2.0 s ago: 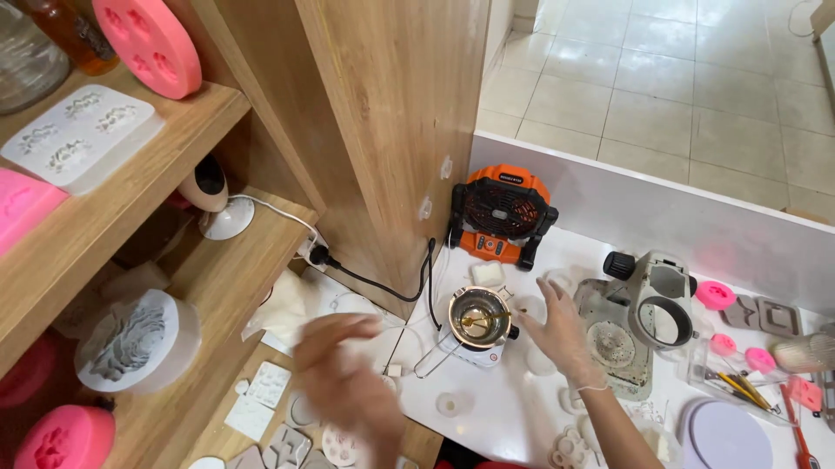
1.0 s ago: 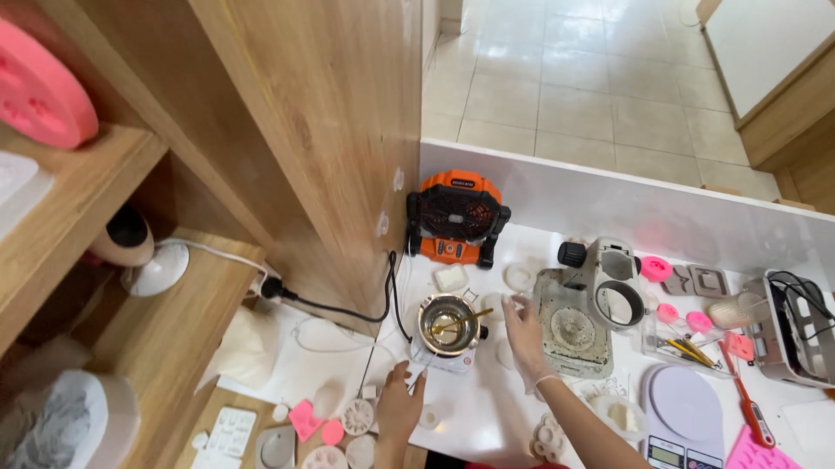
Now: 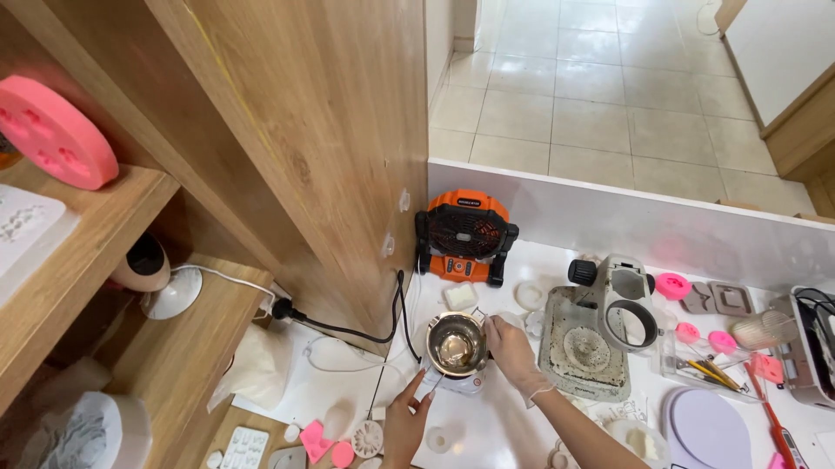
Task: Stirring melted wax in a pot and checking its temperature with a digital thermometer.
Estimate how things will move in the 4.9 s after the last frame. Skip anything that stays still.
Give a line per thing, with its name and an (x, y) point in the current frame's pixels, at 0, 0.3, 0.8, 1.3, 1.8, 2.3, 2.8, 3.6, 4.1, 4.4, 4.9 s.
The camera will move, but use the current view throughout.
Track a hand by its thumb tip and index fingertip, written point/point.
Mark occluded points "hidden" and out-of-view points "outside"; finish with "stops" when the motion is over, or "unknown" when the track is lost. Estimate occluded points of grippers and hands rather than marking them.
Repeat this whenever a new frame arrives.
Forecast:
steel melting pot with wire handle: (455, 344) (457, 344) (458, 348) (455, 348) (458, 346) (458, 351) (461, 353) (459, 362) stops
gold metal stirring spoon: (472, 341) (471, 337) (469, 337) (461, 343) (468, 338) (467, 341) (467, 345) (472, 364) (476, 367) stops
left hand: (431, 399)/(425, 373) (431, 399)/(425, 374) (432, 402)/(426, 375) (433, 403)/(426, 377) (435, 402)/(428, 378) (436, 405)/(427, 390) (436, 411)/(437, 400) (434, 420)/(437, 411) stops
right hand: (484, 323)/(479, 338) (478, 321)/(472, 331) (486, 320)/(483, 332) (478, 326)/(472, 335) (488, 321)/(482, 327) (482, 328)/(475, 337) (475, 332)/(471, 339) (496, 350)/(488, 358) (500, 355)/(491, 364) (506, 356)/(496, 365) (505, 361)/(497, 369)

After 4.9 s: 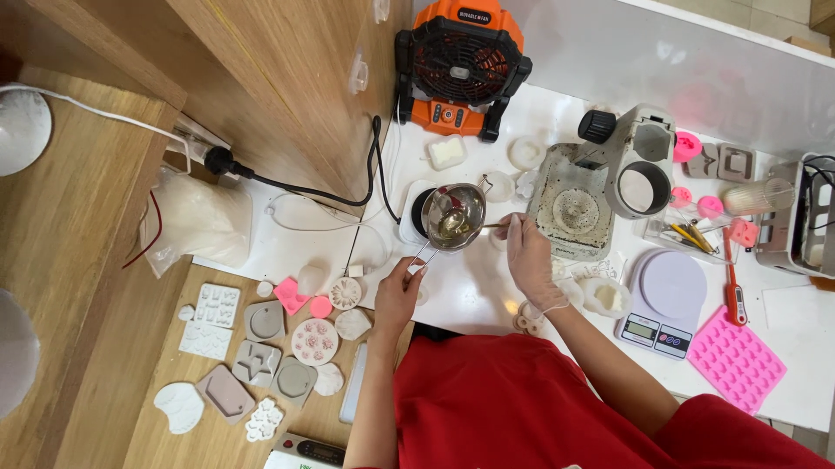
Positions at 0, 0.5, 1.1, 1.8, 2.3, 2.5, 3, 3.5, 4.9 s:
steel melting pot with wire handle: (453, 216) (451, 215) (449, 215) (452, 218) (453, 218) (452, 217) (452, 218) (447, 211) (434, 202)
gold metal stirring spoon: (485, 225) (484, 225) (475, 235) (474, 227) (476, 224) (481, 217) (470, 229) (477, 210) (494, 214)
left hand: (420, 275)/(423, 267) (419, 275)/(421, 267) (419, 274)/(421, 267) (419, 275)/(421, 268) (419, 274)/(421, 266) (419, 275)/(421, 267) (418, 275)/(420, 268) (417, 272)/(419, 266) (418, 258)/(416, 277)
right hand: (508, 219)/(496, 227) (511, 220)/(500, 228) (508, 227)/(498, 233) (504, 215)/(493, 223) (507, 214)/(495, 221) (506, 214)/(495, 221) (499, 216)/(489, 224) (502, 218)/(488, 217) (531, 228)/(518, 223)

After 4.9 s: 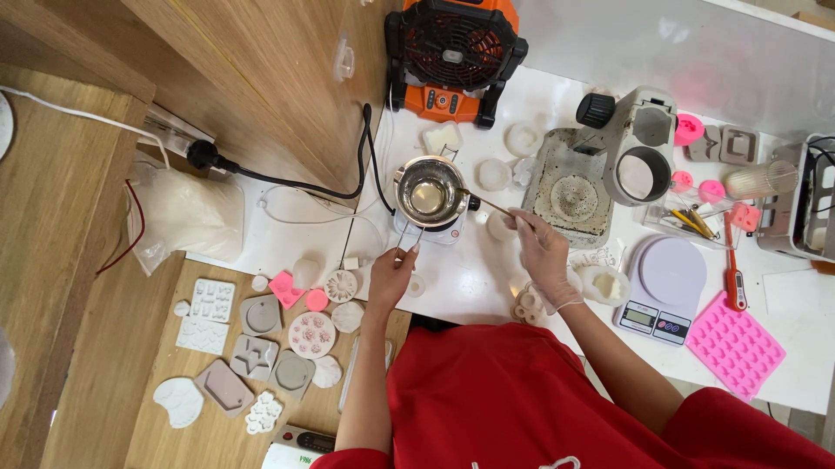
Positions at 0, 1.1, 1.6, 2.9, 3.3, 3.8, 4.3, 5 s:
gold metal stirring spoon: (489, 203) (489, 216) (487, 219) (483, 222) (484, 225) (466, 225) (476, 219) (483, 207)
right hand: (527, 217)/(514, 212) (518, 237)/(513, 229) (517, 246)/(510, 233) (500, 257)/(498, 242) (497, 258)/(493, 241) (488, 257)/(485, 243) (495, 250)/(489, 237) (504, 220)/(502, 215)

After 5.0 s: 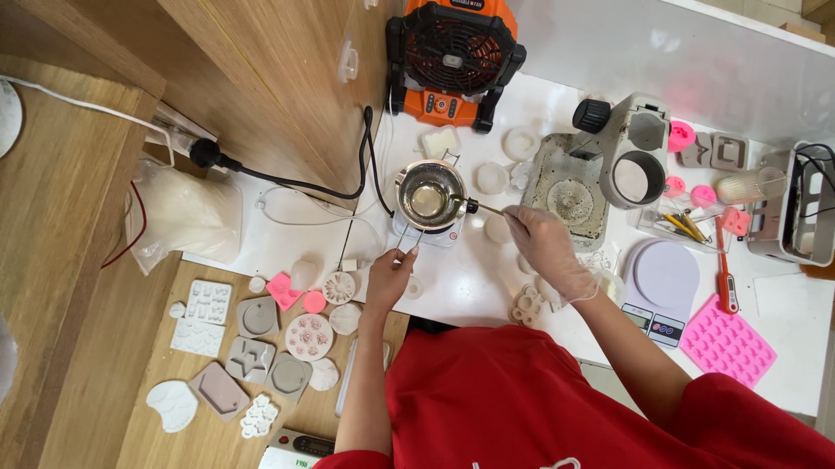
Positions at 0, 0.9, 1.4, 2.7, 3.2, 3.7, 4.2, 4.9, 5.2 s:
gold metal stirring spoon: (484, 207) (472, 209) (461, 198) (467, 197) (465, 218) (464, 225) (469, 217) (469, 225) (467, 228)
left hand: (415, 251)/(411, 271) (417, 257)/(406, 272) (385, 232)/(378, 253) (364, 197)/(355, 212) (365, 189)/(355, 203) (371, 189)/(359, 201) (367, 192)/(356, 206) stops
right hand: (505, 221)/(502, 216) (497, 235)/(490, 205) (486, 210)/(485, 201) (490, 216)/(487, 206) (489, 231)/(484, 216) (483, 235)/(480, 223) (483, 232)/(483, 225) (488, 242)/(487, 234) (487, 246)/(486, 239)

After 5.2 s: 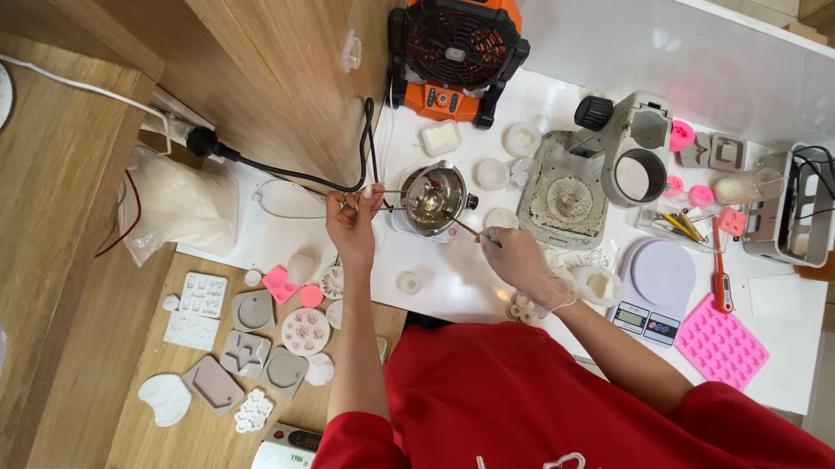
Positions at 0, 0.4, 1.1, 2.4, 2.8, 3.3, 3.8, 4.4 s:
gold metal stirring spoon: (463, 225) (457, 230) (463, 224) (454, 234) (458, 210) (457, 219) (461, 209) (453, 189)
right hand: (483, 243)/(482, 236) (479, 248)/(478, 242) (475, 243)/(473, 239) (474, 251)/(470, 248) (478, 226)/(477, 218) (471, 230)/(470, 225) (483, 223)/(480, 216) (482, 192)/(478, 189)

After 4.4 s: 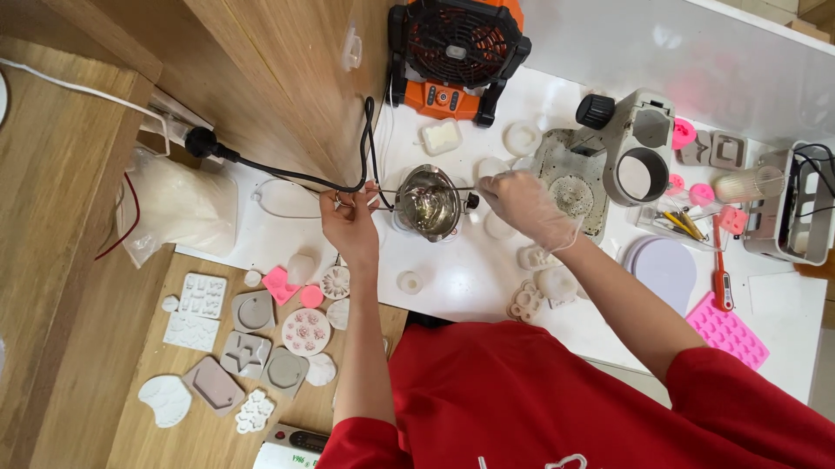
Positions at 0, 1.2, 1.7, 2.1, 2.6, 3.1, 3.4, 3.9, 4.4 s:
left hand: (360, 188)/(347, 199) (364, 178)/(356, 180) (364, 180)/(355, 181) (362, 179)/(354, 179) (364, 179)/(354, 178) (362, 177)/(352, 177) (362, 177)/(353, 177) stops
right hand: (486, 193)/(482, 191) (465, 171)/(474, 174) (461, 166)/(470, 174) (467, 171)/(475, 176) (466, 166)/(468, 172) (467, 171)/(475, 177) (467, 172)/(472, 174) (472, 171)/(474, 179) (481, 175)/(482, 183)

